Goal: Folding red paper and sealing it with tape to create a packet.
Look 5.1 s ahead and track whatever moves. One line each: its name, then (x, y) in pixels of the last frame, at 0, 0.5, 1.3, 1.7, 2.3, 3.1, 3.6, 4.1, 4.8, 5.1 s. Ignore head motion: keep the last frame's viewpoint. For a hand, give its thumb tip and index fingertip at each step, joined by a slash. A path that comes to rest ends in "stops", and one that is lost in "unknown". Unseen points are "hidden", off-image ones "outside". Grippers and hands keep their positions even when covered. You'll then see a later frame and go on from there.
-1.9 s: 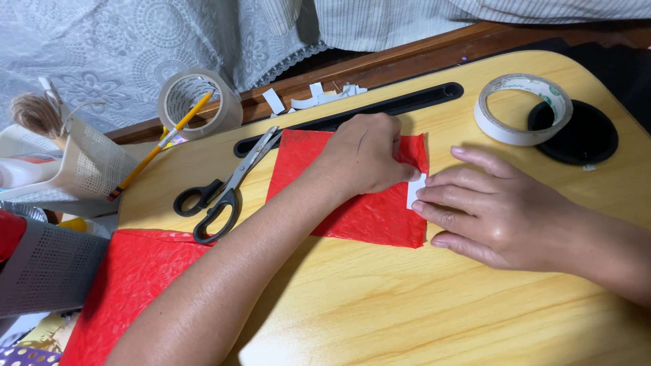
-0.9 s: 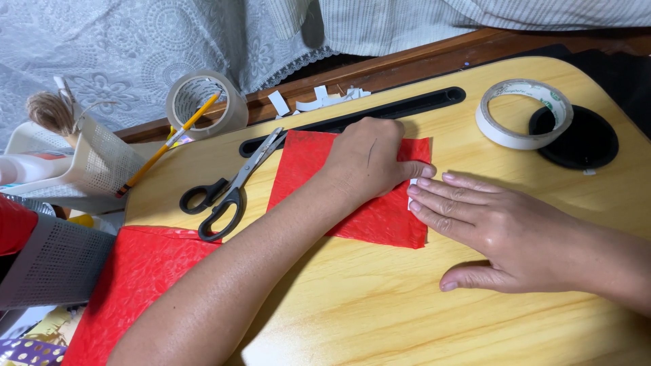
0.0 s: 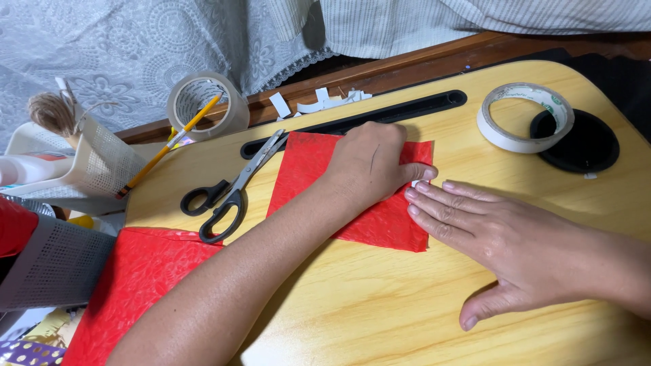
left hand: (436, 173)/(395, 163) (437, 177)/(392, 159) (432, 191)/(387, 161) (434, 180)/(393, 158) (429, 165)/(396, 158) (423, 209)/(425, 183) (424, 219)/(420, 188) (424, 221)/(405, 179) (425, 184)/(402, 173) (428, 192)/(401, 175)
right hand: (458, 329)/(412, 212) (446, 334)/(409, 216) (441, 349)/(408, 225) (440, 353)/(408, 229) (433, 355)/(408, 242) (459, 243)/(434, 217) (438, 265)/(421, 200) (451, 296)/(423, 202) (470, 287)/(420, 210) (476, 294)/(417, 217)

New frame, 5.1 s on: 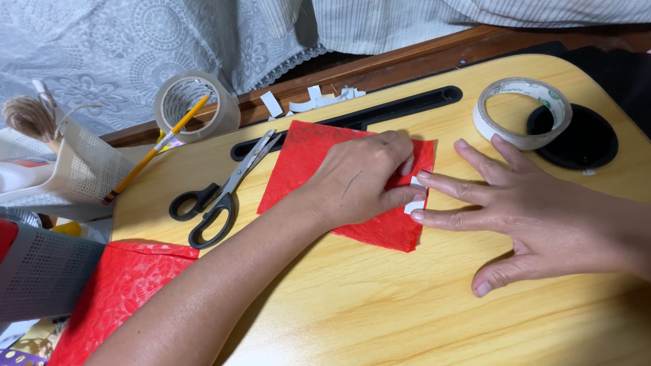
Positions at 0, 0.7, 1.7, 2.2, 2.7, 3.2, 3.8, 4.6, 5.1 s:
white double-sided tape roll: (522, 113) (522, 113) (522, 113) (545, 94) stops
left hand: (424, 193)/(396, 175) (425, 222)/(399, 175) (425, 227)/(401, 175) (424, 228)/(400, 174) (423, 226)/(402, 172) (415, 166)/(395, 164) (399, 166)/(394, 165) stops
right hand: (475, 295)/(413, 218) (482, 290)/(423, 192) (440, 252)/(416, 172) (446, 244)/(426, 158) (439, 262)/(414, 186) (449, 262)/(414, 182) (452, 281)/(412, 196) (459, 298)/(413, 204) (467, 319)/(419, 213)

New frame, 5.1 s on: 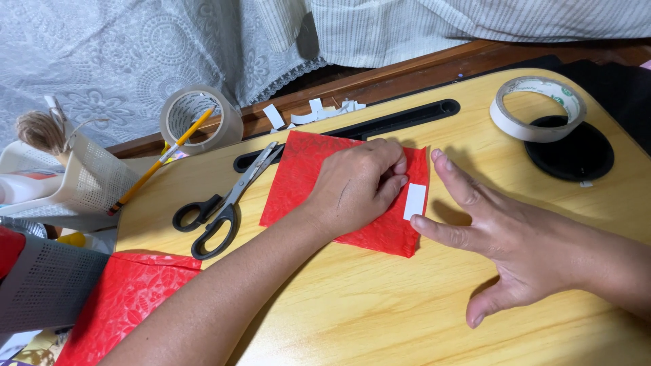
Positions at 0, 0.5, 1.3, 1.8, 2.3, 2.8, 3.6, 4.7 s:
left hand: (395, 179)/(393, 175) (395, 177)/(393, 176) (397, 176)/(396, 175) (404, 170)/(394, 171) (406, 175)/(404, 169) (407, 176)/(413, 164) (417, 195)/(412, 175) (430, 231)/(410, 168)
right hand: (466, 330)/(416, 223) (479, 224)/(519, 216) (480, 190)/(530, 183) (482, 192)/(532, 182) (481, 193)/(528, 182) (480, 190)/(525, 184) (481, 175)/(511, 183) (424, 205)/(424, 183)

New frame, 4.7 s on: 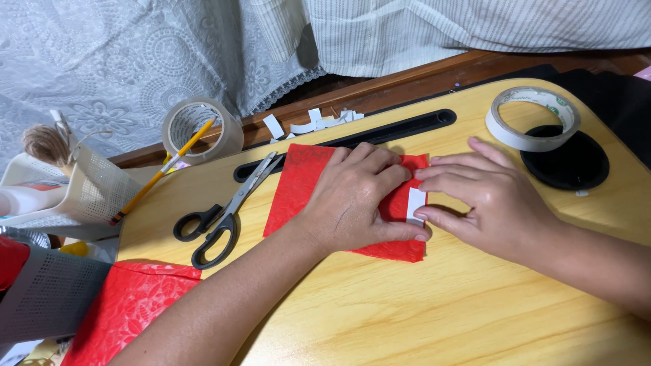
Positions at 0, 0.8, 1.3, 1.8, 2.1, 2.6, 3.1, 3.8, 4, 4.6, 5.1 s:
small folded red paper: (349, 200) (349, 199) (349, 198) (349, 199) (349, 199) (350, 200) (352, 197) (350, 201) (351, 199) (351, 199) (351, 182)
left hand: (427, 242)/(407, 179) (418, 219)/(417, 193) (414, 227)/(416, 195) (416, 229)/(415, 191) (416, 232)/(416, 191) (414, 240)/(417, 191) (413, 240)/(421, 202) (412, 241)/(416, 185) (413, 241)/(418, 185) (413, 242)/(415, 184) (403, 192)/(403, 167)
right hand: (422, 215)/(421, 193) (421, 237)/(421, 177) (427, 283)/(414, 206) (447, 332)/(419, 209) (469, 331)/(417, 221) (478, 323)/(415, 230) (479, 317)/(414, 230) (449, 314)/(412, 214) (455, 323)/(410, 216) (472, 306)/(415, 226) (444, 205)/(419, 164)

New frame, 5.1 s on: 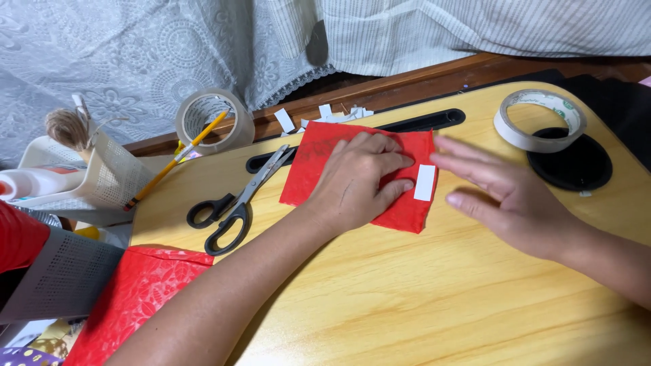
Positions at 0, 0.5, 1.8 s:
small folded red paper: (361, 175) (358, 173) (453, 134)
left hand: (412, 185)/(412, 162) (409, 188)/(410, 160) (400, 171)/(408, 175)
right hand: (452, 199)/(429, 158) (419, 165)/(430, 115) (420, 178)/(420, 186)

